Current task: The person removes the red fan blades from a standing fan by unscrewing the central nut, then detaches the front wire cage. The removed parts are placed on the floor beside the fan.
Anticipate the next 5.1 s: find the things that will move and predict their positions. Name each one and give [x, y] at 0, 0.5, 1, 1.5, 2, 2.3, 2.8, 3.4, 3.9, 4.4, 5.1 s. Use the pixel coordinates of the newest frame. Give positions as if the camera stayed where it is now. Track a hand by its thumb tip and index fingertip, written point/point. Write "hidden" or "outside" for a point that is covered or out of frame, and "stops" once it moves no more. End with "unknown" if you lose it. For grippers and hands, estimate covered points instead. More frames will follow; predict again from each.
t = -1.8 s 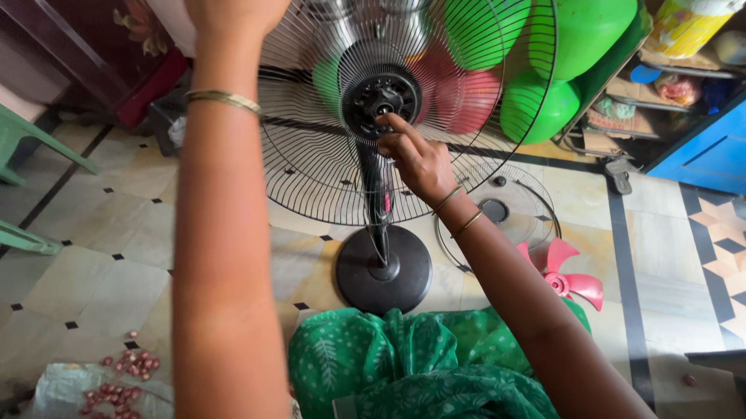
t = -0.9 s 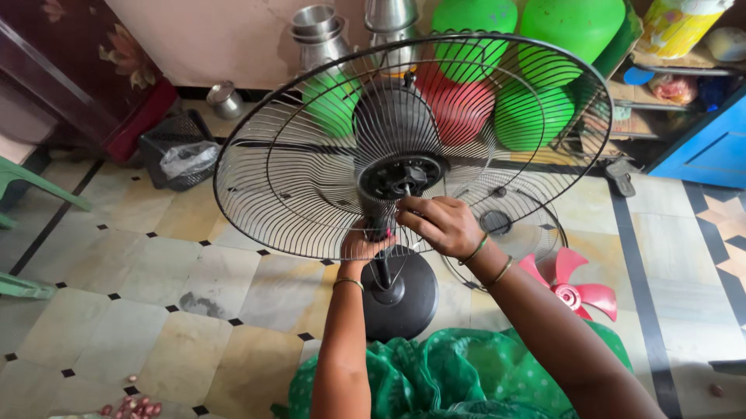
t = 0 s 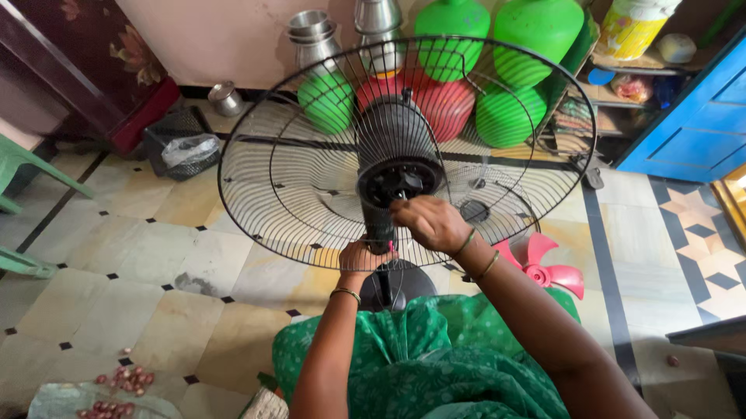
black standing fan with rear wire cage: [399, 183] [386, 146] [378, 132] [378, 140] stops
small thin metal tool: hidden hidden hidden [447, 154] [427, 145] [429, 140] [427, 134] [431, 147] [435, 158] [415, 153] [409, 150]
left hand: [397, 257]/[376, 245] [400, 220]/[379, 216] [377, 163]/[362, 142] [385, 155]/[369, 144] [381, 154]/[370, 144] [381, 157]/[371, 145] [388, 157]/[372, 146] [381, 158]/[377, 148] [386, 153]/[379, 153] stops
right hand: [403, 218]/[398, 214] [397, 178]/[383, 163] [384, 163]/[379, 144] [443, 152]/[448, 147] [414, 145]/[417, 139] [409, 143]/[412, 136] [406, 142]/[413, 136] [410, 140]/[424, 133] [439, 176]/[438, 147] [423, 162]/[430, 155] [418, 157]/[422, 154]

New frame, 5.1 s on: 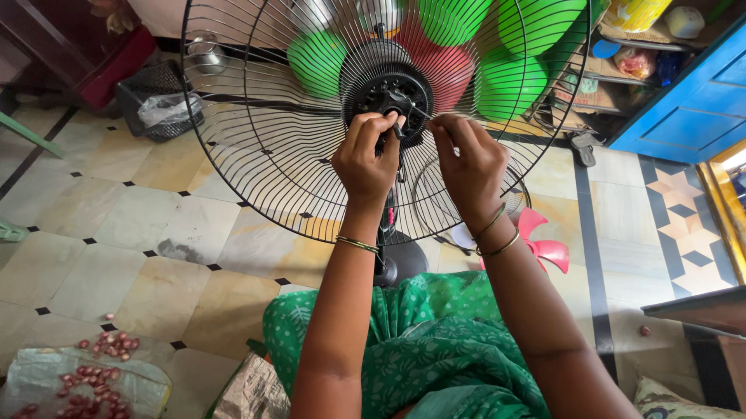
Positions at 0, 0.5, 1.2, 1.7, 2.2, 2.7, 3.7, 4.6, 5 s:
right hand: [435, 124]/[439, 121] [432, 135]/[428, 124] [427, 116]/[442, 120] [435, 123]/[450, 135] [426, 123]/[436, 122] [441, 122]/[458, 137] [453, 113]/[463, 117] [439, 108]/[465, 130] [451, 119]/[457, 117]

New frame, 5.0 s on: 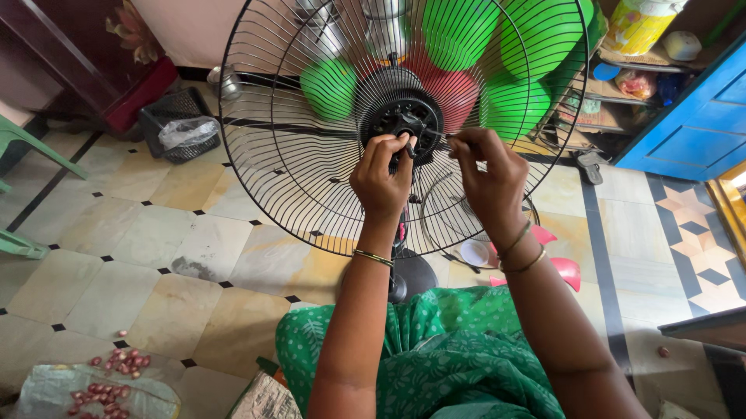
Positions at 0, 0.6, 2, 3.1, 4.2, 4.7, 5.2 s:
small thin metal tool: [441, 135] [439, 134] [441, 124] [438, 134] [435, 131] [428, 127] [435, 131]
right hand: [456, 138]/[462, 136] [455, 153]/[454, 147] [450, 124]/[464, 134] [460, 145]/[451, 137] [465, 151]/[446, 132] [453, 148]/[450, 126] [442, 130]/[450, 143]

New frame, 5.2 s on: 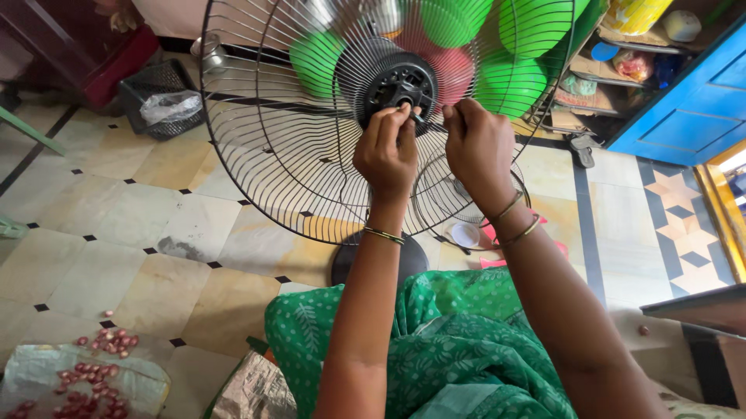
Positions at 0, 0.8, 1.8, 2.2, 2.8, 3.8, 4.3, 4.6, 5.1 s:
small thin metal tool: [438, 107] [429, 94] [417, 93] [411, 88] [418, 83] [439, 101] stops
right hand: [446, 106]/[453, 121] [458, 105]/[441, 89] [438, 117]/[422, 92] [437, 113]/[423, 83] [431, 87]/[430, 76] [464, 117]/[450, 100] [460, 113]/[460, 96] [455, 109]/[453, 101] [446, 108]/[455, 110]

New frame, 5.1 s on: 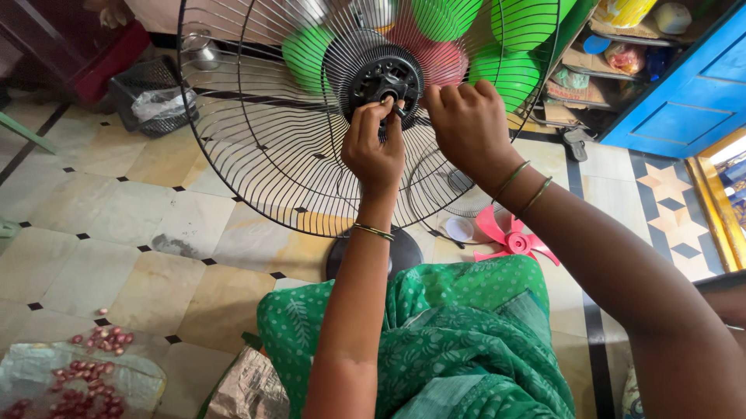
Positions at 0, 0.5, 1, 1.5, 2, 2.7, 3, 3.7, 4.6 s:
right hand: [431, 102]/[439, 105] [425, 85]/[432, 104] [449, 97]/[454, 101] [440, 104]/[436, 94] [447, 105]/[439, 94] [445, 120]/[431, 91] [442, 115]/[438, 90] [419, 90]/[423, 106] [432, 114]/[429, 101]

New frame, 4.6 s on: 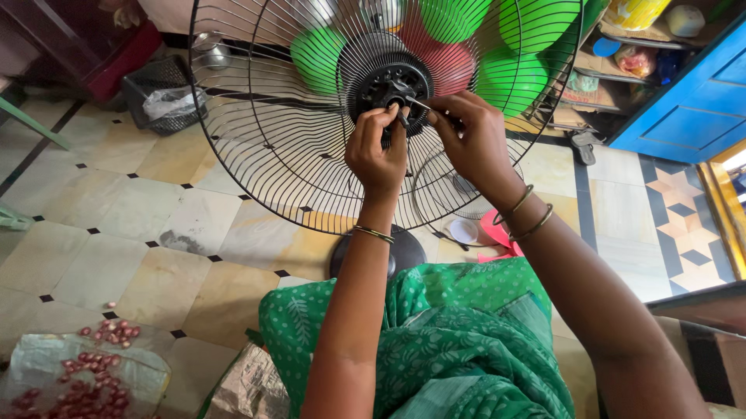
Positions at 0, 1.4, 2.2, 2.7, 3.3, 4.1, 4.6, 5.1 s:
black standing fan with rear wire cage: [393, 94] [392, 95] [399, 97] [390, 105] [390, 105] [386, 90] [366, 65] [358, 56]
small thin metal tool: [420, 104] [406, 77] [432, 68] [432, 192] [421, 205] [457, 176] [457, 179] [444, 150]
left hand: [405, 110]/[395, 113] [407, 115]/[401, 109] [403, 128]/[394, 122] [346, 189]/[394, 157] [364, 187]/[404, 173] [399, 107]/[398, 92] [378, 78]/[379, 70] [372, 66]/[367, 60]
right hand: [431, 115]/[428, 102] [420, 101]/[418, 86] [444, 77]/[435, 91] [422, 210]/[423, 194] [414, 213]/[421, 203] [440, 188]/[435, 183] [438, 192]/[435, 187] [423, 162]/[421, 154]

